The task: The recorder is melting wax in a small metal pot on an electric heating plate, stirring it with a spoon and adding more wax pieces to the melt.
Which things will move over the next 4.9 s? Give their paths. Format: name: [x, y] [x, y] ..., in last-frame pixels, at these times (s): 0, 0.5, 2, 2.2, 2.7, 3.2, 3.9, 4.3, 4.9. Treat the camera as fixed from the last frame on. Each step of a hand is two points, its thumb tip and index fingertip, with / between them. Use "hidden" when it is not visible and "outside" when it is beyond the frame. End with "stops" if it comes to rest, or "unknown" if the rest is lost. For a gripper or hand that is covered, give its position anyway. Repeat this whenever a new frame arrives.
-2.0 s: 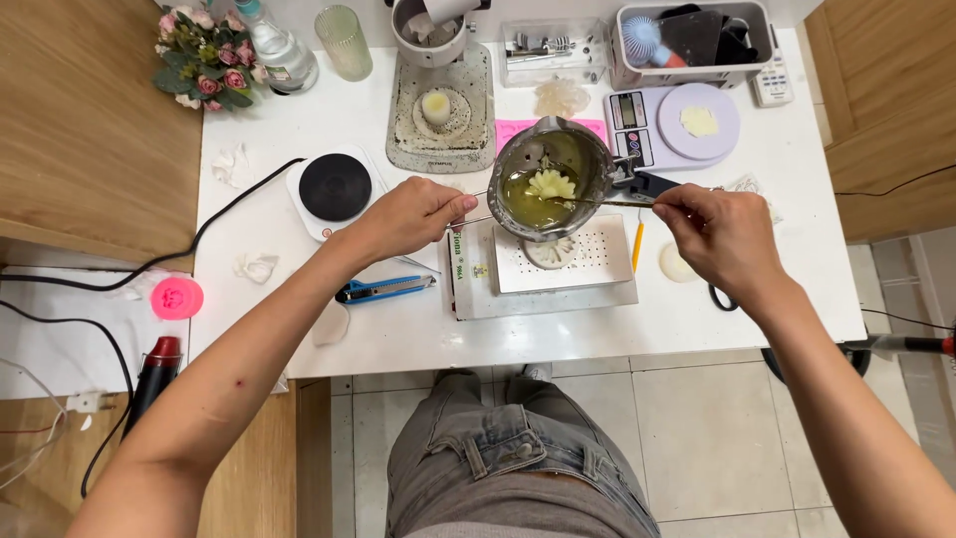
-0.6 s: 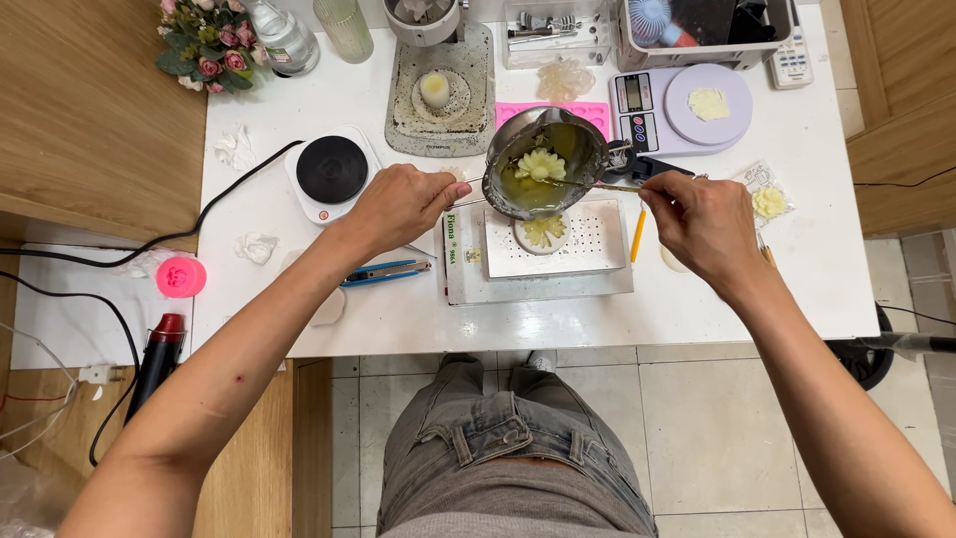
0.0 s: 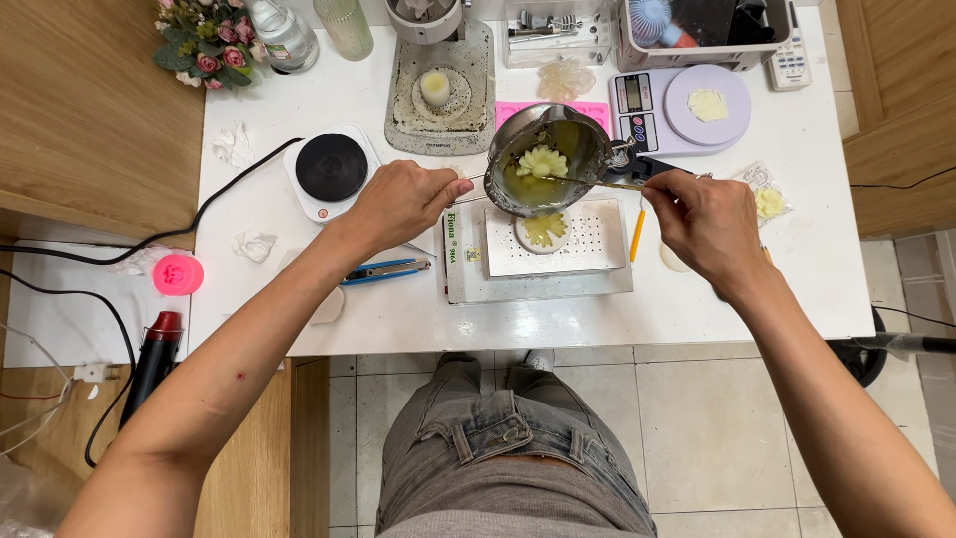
small metal pot: [547, 160] [546, 161] [541, 155] [530, 148] [499, 144] [292, 189] [212, 215] [260, 178] [264, 174]
long gold spoon: [596, 182] [596, 183] [603, 186] [601, 183] [566, 173] [336, 185] [256, 205] [301, 171] [303, 173]
translucent round silicone mold: [672, 256] [672, 256] [672, 256] [672, 256] [672, 256] [672, 256] [672, 256] [700, 269] [659, 256]
left hand: [469, 186]/[446, 203] [468, 187]/[446, 202] [468, 179]/[441, 204] [458, 175]/[439, 213] [431, 175]/[418, 217] [246, 257]/[260, 296] [181, 291]/[211, 324] [224, 261]/[256, 295] [224, 249]/[254, 289]
right hand: [650, 194]/[648, 189] [649, 194]/[648, 189] [659, 200]/[659, 194] [664, 197]/[661, 192] [630, 184]/[624, 185] [498, 169]/[508, 153] [719, 243]/[741, 225] [663, 284]/[729, 263] [634, 283]/[691, 236]

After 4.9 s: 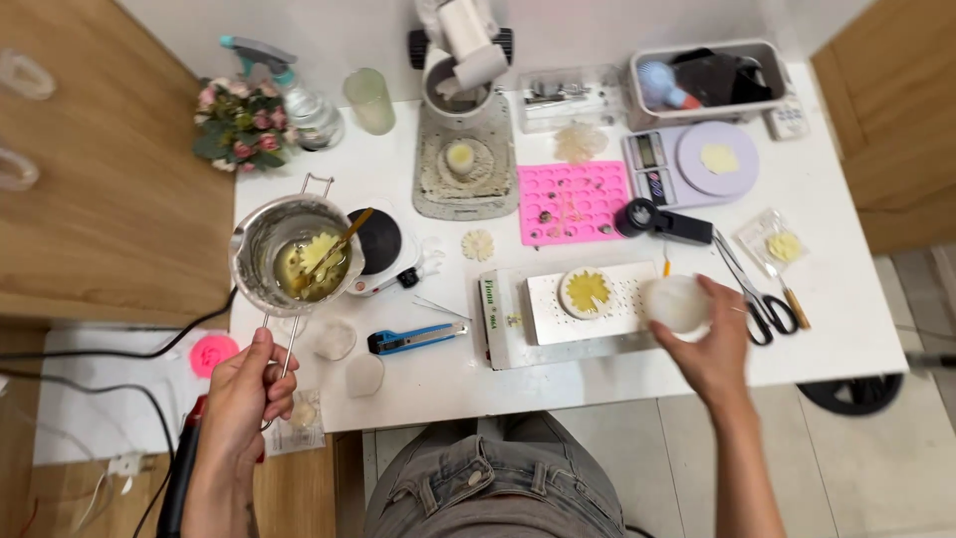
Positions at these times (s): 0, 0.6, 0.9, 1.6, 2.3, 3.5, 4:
small metal pot: [296, 254] [577, 198] [632, 216] [650, 239] [657, 244] [662, 252] [664, 254]
long gold spoon: [332, 250] [604, 221] [643, 238] [673, 288] [687, 288] stops
translucent round silicone mold: [677, 305] [650, 300] stops
left hand: [261, 330]/[290, 366] [497, 228]/[483, 273] [552, 228]/[524, 263] [572, 246]/[539, 262] [578, 249]/[541, 255] [578, 262]/[542, 258] [578, 262]/[545, 258]
right hand: [652, 328]/[702, 280] [693, 280]/[688, 274] [696, 260]/[690, 295] [720, 317]/[731, 333] [728, 313]/[740, 324] [728, 317]/[743, 328] [732, 318]/[747, 333]

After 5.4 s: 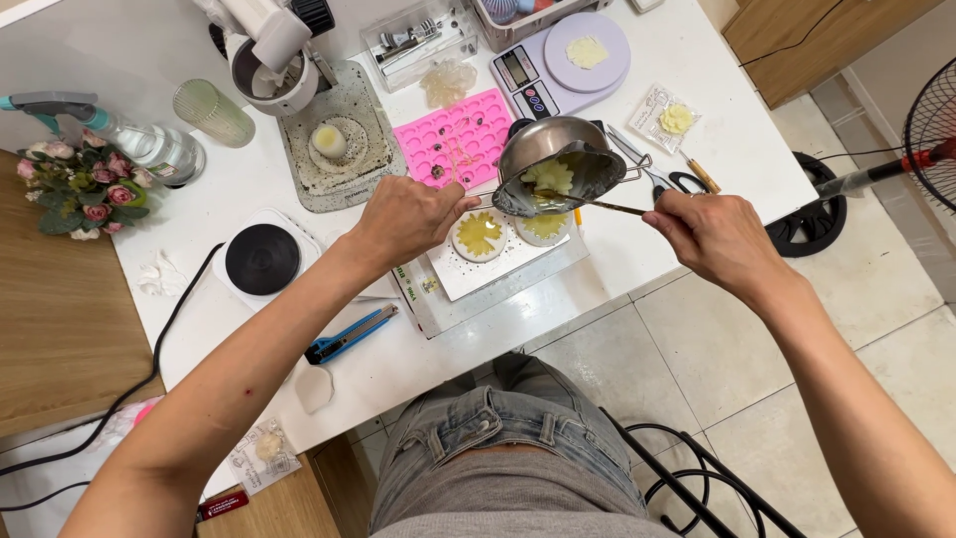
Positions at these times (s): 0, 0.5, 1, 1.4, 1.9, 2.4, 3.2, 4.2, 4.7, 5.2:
small metal pot: [557, 166] [558, 165] [554, 156] [559, 162] [562, 158] [564, 153] [534, 143] [258, 285] stops
long gold spoon: [600, 203] [606, 200] [599, 193] [606, 195] [613, 191] [617, 187] [598, 182] [278, 279] [249, 270] [247, 269]
left hand: [476, 205]/[443, 210] [479, 211]/[438, 211] [473, 196]/[437, 204] [476, 204]/[440, 208] [476, 204]/[439, 208] [474, 199]/[436, 204] [461, 170]/[445, 211] [253, 335]/[275, 364] [268, 362]/[246, 354] [266, 371]/[246, 348]
right hand: [647, 218]/[668, 221] [648, 213]/[668, 220] [647, 209]/[669, 215] [653, 210]/[676, 214] [658, 205]/[681, 211] [664, 200]/[685, 210] [650, 201]/[663, 213] [296, 267]/[316, 260] [244, 260]/[248, 251] [255, 260]/[252, 256]

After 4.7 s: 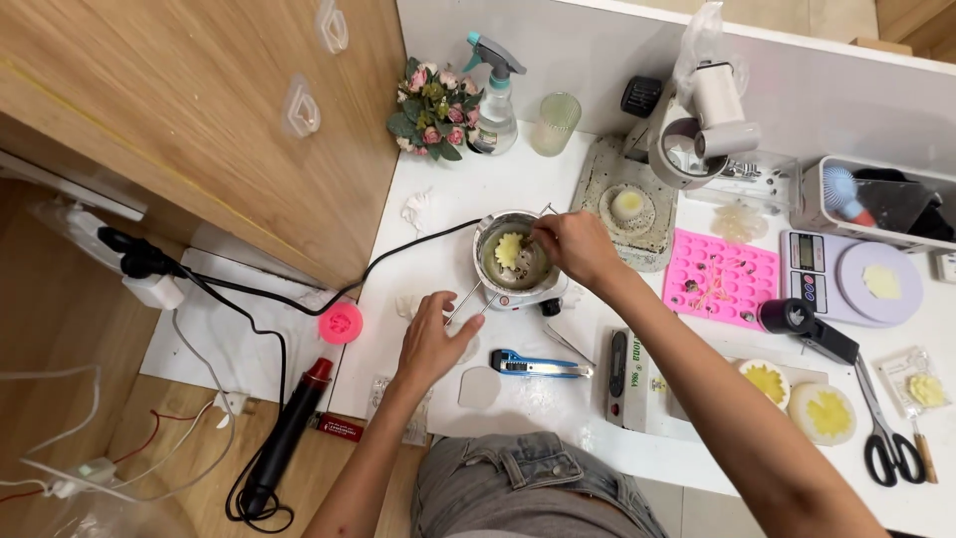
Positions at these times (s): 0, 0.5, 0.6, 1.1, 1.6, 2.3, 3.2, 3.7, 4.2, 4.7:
long gold spoon: [527, 242] [535, 243] [536, 248] [533, 251] [538, 252] [537, 253] [537, 248] [537, 254] [546, 241] [527, 269]
right hand: [534, 234]/[537, 228] [550, 241]/[546, 236] [552, 248]/[548, 244] [549, 247]/[545, 245] [554, 244]/[553, 243] [551, 247]/[548, 244] [545, 239]/[543, 237] [551, 242]/[546, 238] [560, 231]/[559, 231] [539, 269]/[536, 267]

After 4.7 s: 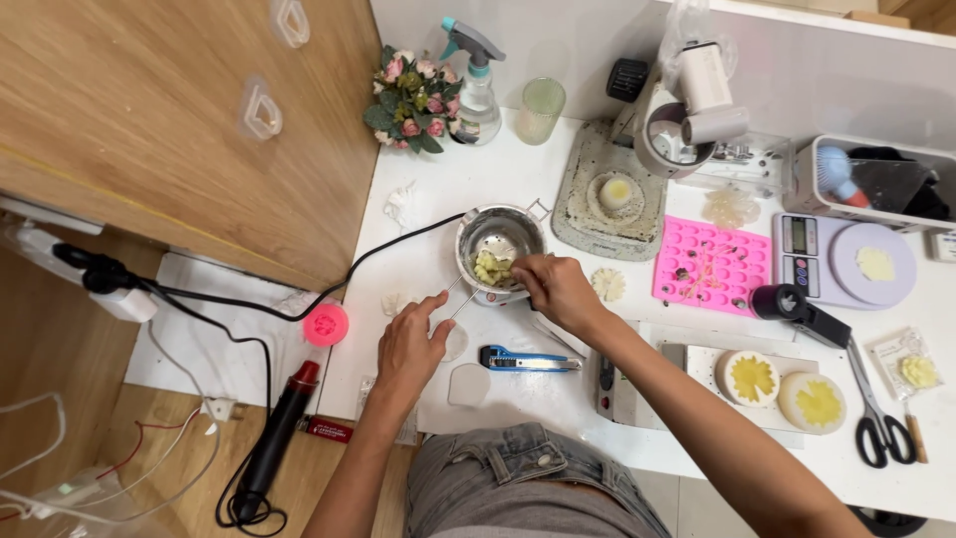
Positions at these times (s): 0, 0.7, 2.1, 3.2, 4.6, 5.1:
long gold spoon: [505, 272] [506, 259] [534, 246] stops
white microscope head with eyepiece: [707, 97] [707, 97] [703, 103] [674, 99] [690, 95] [690, 95]
right hand: [517, 272]/[514, 269] [513, 260]/[509, 258] [678, 149]/[737, 109] [653, 143]/[706, 103] [666, 147]/[722, 117] [581, 193]/[594, 151]

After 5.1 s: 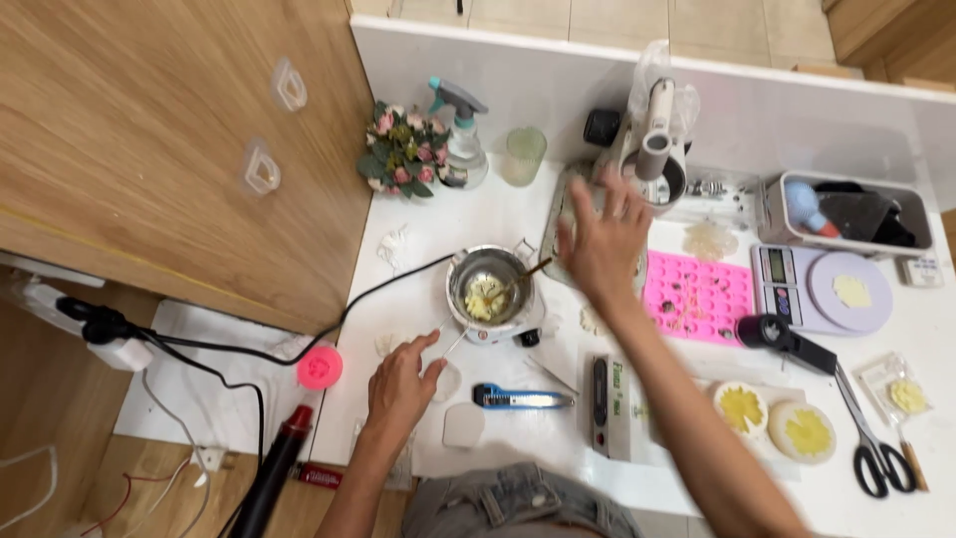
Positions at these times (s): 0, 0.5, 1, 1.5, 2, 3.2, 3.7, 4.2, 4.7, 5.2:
long gold spoon: [521, 278] [521, 278] [521, 278] [521, 278] [521, 278] [517, 287] [519, 279] [514, 273] [504, 279] [500, 290]
right hand: [564, 222]/[574, 183] [665, 141]/[658, 114] [656, 167]/[679, 123] [658, 151]/[673, 107] [662, 141]/[717, 106] [537, 269]/[530, 273] [545, 265]/[539, 267] [536, 260]/[530, 259] [517, 276]/[512, 272] [509, 283]/[505, 279]

